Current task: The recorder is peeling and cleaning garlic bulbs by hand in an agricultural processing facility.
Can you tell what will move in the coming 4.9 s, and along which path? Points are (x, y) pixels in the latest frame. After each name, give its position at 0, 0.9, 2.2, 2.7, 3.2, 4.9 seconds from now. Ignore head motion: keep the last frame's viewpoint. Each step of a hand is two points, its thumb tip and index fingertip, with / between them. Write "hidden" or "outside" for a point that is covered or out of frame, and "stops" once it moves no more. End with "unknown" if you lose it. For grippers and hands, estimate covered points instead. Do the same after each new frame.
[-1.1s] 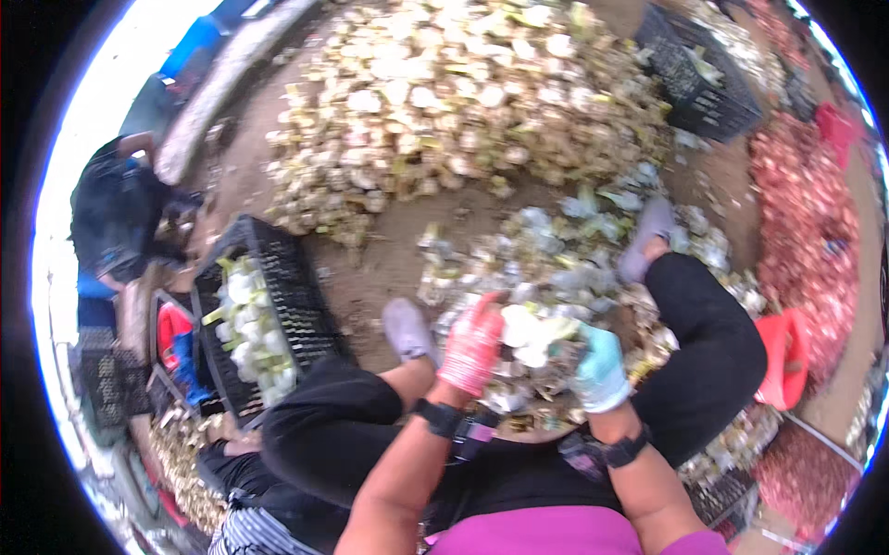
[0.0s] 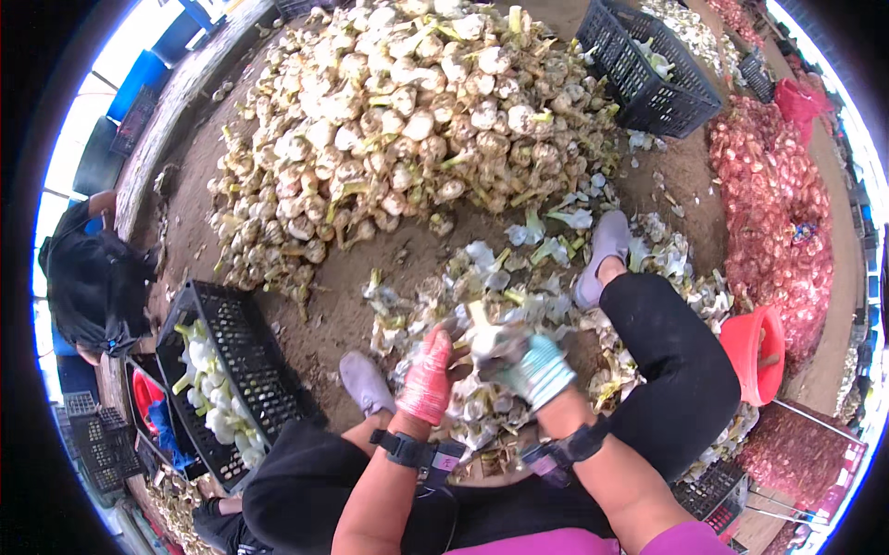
garlic bulb with short stem: hidden (509, 311) (463, 385) (454, 398) (447, 404) hidden
left hand: (437, 335)/(448, 321) (507, 337)/(494, 294) (428, 374)/(444, 354) (427, 384)/(454, 370) (434, 378)/(458, 359) (485, 296)/(476, 274)
right hand: (511, 328)/(497, 322) (520, 319)/(519, 306) (503, 393)/(498, 390) (536, 356)/(534, 351) (477, 405)/(472, 394) (506, 293)/(512, 284)

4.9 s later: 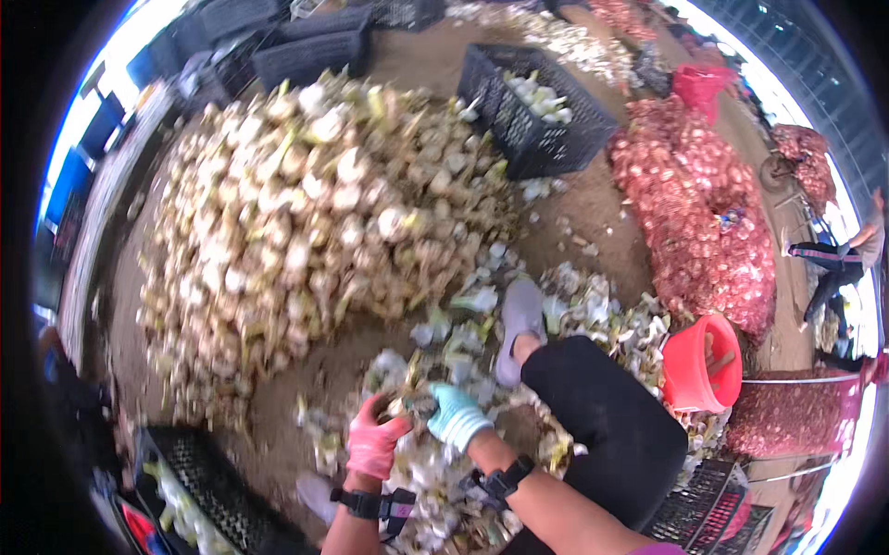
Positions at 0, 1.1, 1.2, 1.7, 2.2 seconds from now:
garlic bulb with green stem: (403, 405) (417, 517) (418, 520) (421, 508) (411, 501)
left hand: (399, 415)/(388, 392) (424, 531)/(413, 492) (425, 536)/(416, 493) (407, 517)/(403, 478) (399, 504)/(401, 477)
right hand: (419, 406)/(426, 393) (437, 505)/(431, 499) (441, 504)/(430, 497) (449, 497)/(439, 485) (459, 505)/(446, 495)

